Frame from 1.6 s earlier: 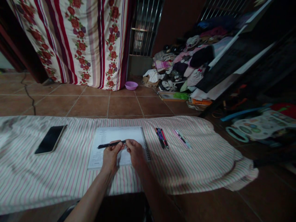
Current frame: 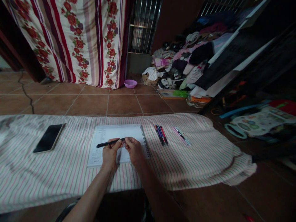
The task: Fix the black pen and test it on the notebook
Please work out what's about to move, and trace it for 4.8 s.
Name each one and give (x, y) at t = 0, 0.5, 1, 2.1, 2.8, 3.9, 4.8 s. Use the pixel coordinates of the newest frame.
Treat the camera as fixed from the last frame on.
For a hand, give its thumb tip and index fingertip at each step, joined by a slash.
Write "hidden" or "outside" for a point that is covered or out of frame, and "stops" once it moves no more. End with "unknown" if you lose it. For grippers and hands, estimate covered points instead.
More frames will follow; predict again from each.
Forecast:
black pen (barrel): (110, 143) (110, 143) (111, 143) (117, 139) (120, 145) stops
left hand: (122, 140)/(119, 139) (121, 140)/(119, 139) (122, 141)/(120, 140) (116, 141)/(114, 137) (120, 146)/(121, 142) stops
right hand: (125, 137)/(125, 141) (126, 136)/(125, 140) (126, 137)/(126, 142) (131, 135)/(131, 138) (129, 138)/(128, 140) (129, 138)/(128, 142) (129, 139)/(128, 142)

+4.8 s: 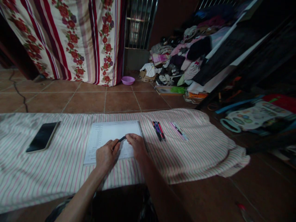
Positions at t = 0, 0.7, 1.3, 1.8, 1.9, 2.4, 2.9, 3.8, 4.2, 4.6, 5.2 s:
black pen grip section: (123, 138) (122, 138) (122, 138) (121, 139) (121, 139) (121, 139) (120, 140) (117, 141) stops
left hand: (118, 143)/(118, 141) (118, 143)/(118, 141) (118, 143)/(118, 141) (117, 144)/(117, 141) (117, 144)/(117, 141) (117, 144)/(116, 141) (116, 145)/(116, 141) (113, 144)/(113, 143) stops
right hand: (126, 135)/(125, 138) (126, 134)/(124, 136) (127, 133)/(125, 134) (126, 134)/(124, 134) (126, 134)/(124, 134) (127, 134)/(125, 135) (126, 134)/(125, 136) (129, 134)/(128, 136) (129, 135)/(128, 135) (130, 136)/(128, 136) (132, 139)/(130, 137)

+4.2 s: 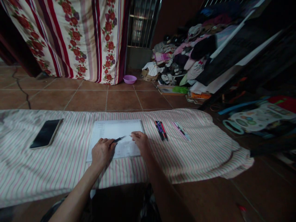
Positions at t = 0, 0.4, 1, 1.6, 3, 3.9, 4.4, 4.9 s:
right hand: (132, 134)/(131, 134) (132, 135)/(130, 135) (134, 138)/(133, 136) (133, 139)/(133, 135) (121, 138)/(122, 143) (124, 137)/(123, 136) (124, 137)/(123, 139) (123, 136)/(125, 140)

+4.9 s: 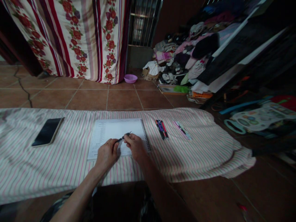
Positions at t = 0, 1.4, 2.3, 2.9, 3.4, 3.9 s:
black pen grip section: (124, 137) (124, 135) (125, 134) (128, 132) (130, 133) (122, 139)
left hand: (116, 143)/(118, 142) (115, 143)/(117, 142) (115, 143)/(117, 142) (114, 144)/(116, 143) (109, 143)/(111, 141) (110, 142)/(111, 141)
right hand: (124, 135)/(125, 139) (126, 135)/(126, 132) (127, 134)/(127, 132) (130, 132)/(130, 131) (128, 135)/(132, 131) (122, 141)/(123, 138)

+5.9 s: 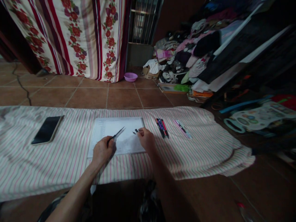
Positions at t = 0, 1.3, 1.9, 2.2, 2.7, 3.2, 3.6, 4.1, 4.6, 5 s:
black pen grip section: (137, 131) (137, 134) (137, 135) (138, 136) (140, 136) (140, 136) hidden hidden hidden hidden
thin pen ink refill: (119, 131) (120, 132) (120, 132) (121, 132) (121, 133) (121, 132) (122, 133) (123, 135) (126, 134) (129, 132)
right hand: (139, 133)/(138, 131) (139, 132)/(138, 130) (141, 131)/(139, 130) (141, 132)/(139, 130) (143, 131)/(141, 130) (144, 131)/(142, 133) (134, 130)/(131, 133) (127, 131)/(127, 135) (132, 128)/(132, 132) (135, 127)/(135, 131)

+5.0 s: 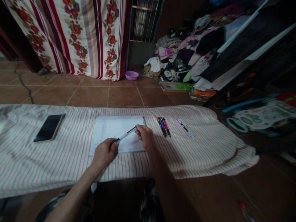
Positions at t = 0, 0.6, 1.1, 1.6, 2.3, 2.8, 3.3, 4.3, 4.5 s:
black pen (barrel): (117, 141) (116, 141) (114, 139) (111, 138) (111, 137) (111, 138) (111, 139) stops
thin pen ink refill: (130, 131) (137, 129) stops
left hand: (115, 143)/(116, 141) (114, 144)/(115, 141) (111, 142)/(112, 140) (108, 140)/(110, 137) (108, 138)/(111, 136) (109, 139)/(112, 135) stops
right hand: (137, 125)/(137, 129) (142, 123)/(144, 127) stops

